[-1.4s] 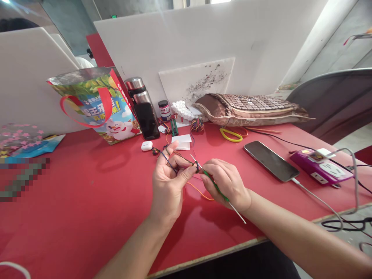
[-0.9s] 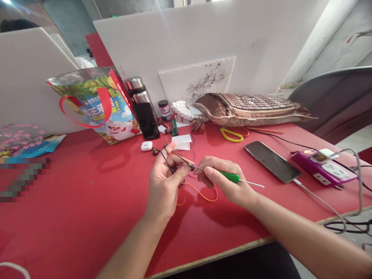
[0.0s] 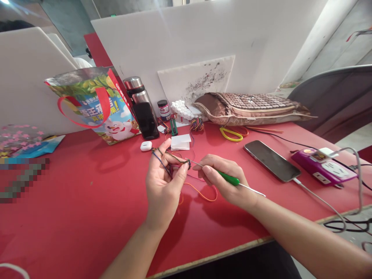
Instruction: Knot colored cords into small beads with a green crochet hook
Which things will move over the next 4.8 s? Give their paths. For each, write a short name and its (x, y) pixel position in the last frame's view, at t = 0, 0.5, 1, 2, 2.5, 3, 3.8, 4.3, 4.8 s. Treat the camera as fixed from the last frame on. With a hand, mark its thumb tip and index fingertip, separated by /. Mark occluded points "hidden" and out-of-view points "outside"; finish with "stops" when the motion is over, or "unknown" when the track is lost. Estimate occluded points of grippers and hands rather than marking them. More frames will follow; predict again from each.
green-handled crochet hook: (227, 177) (226, 180) (227, 181) (227, 179) (227, 180) (228, 177) (232, 174) stops
right hand: (203, 168)/(196, 176) (204, 170)/(196, 177) (204, 171)/(196, 179) (204, 168)/(196, 175) (204, 170)/(198, 182) (207, 165)/(198, 177) (209, 159)/(201, 180) stops

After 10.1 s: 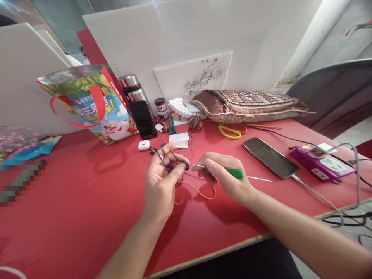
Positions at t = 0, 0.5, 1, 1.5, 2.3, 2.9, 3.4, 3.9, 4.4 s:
left hand: (187, 161)/(174, 145) (189, 159)/(176, 145) (190, 162)/(179, 147) (189, 162)/(178, 147) (188, 161)/(179, 147) stops
right hand: (205, 160)/(201, 180) (207, 159)/(200, 179) (207, 159)/(196, 175) (207, 159)/(195, 175) (207, 159)/(195, 175) (207, 159)/(193, 173) (207, 159)/(193, 174) (207, 159)/(195, 175) (205, 160)/(196, 176)

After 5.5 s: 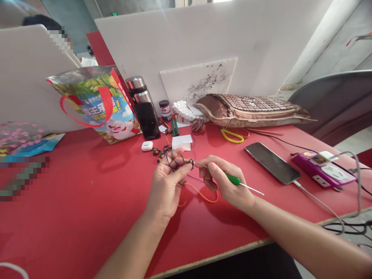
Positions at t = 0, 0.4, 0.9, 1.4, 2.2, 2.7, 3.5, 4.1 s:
green-handled crochet hook: (228, 177) (227, 180) (227, 179) (222, 179) (224, 181) (226, 188) (229, 179) (232, 183)
right hand: (209, 164)/(200, 177) (207, 166)/(200, 178) (206, 165)/(200, 178) (203, 166)/(194, 166) (204, 167)/(195, 164) (203, 177)/(194, 174) (205, 167)/(197, 166) (208, 173)/(195, 168)

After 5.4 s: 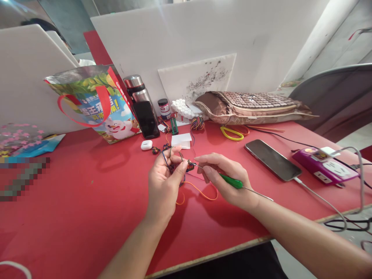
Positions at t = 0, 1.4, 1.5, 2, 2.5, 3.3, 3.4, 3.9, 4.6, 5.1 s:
green-handled crochet hook: (229, 180) (227, 174) (227, 173) (215, 159) (219, 162) (209, 172) (210, 173) (206, 175) (219, 165) (226, 163)
colored cords with knotted beads: (186, 167) (185, 166) (184, 166) (177, 161) (179, 164) (181, 166) (181, 167) (180, 167) (181, 168) (182, 170)
left hand: (190, 160)/(180, 149) (198, 163)/(183, 145) (197, 162)/(180, 143) (186, 159)/(168, 141) (184, 157)/(172, 141) (191, 160)/(171, 140) (192, 161)/(171, 140) (193, 161)/(166, 139) (189, 164)/(167, 137) (190, 165)/(171, 138)
right hand: (204, 168)/(194, 164) (204, 166)/(195, 166) (205, 166)/(194, 164) (191, 156)/(189, 157) (196, 158)/(188, 159) (192, 165)/(185, 161) (193, 168)/(186, 162) (191, 169)/(187, 164) (200, 166)/(198, 165) (206, 164)/(206, 166)

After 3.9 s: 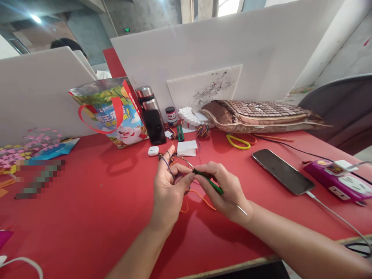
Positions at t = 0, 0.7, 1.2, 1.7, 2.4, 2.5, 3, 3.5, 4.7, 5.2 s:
green-handled crochet hook: (213, 184) (226, 175) (233, 174) (241, 170) (224, 164) (225, 164) (223, 167) (220, 168) (223, 165) (224, 164)
colored cords with knotted beads: (186, 174) (187, 176) (189, 177) (192, 184) (190, 173) (191, 173) (190, 176) stops
left hand: (200, 170)/(173, 146) (196, 172)/(175, 144) (197, 174)/(178, 146) (199, 180)/(189, 150) (197, 170)/(185, 152) (199, 170)/(185, 151) (201, 173)/(180, 147) (201, 173)/(176, 145) (200, 172)/(186, 146) (203, 175)/(190, 149)
right hand: (198, 177)/(194, 173) (207, 176)/(205, 174) (213, 174)/(213, 175) (224, 177)/(223, 177) (217, 160)/(214, 164) (216, 160)/(214, 163) (212, 163)/(212, 167) (210, 163)/(204, 166) (212, 158)/(209, 166) (214, 155)/(210, 162)

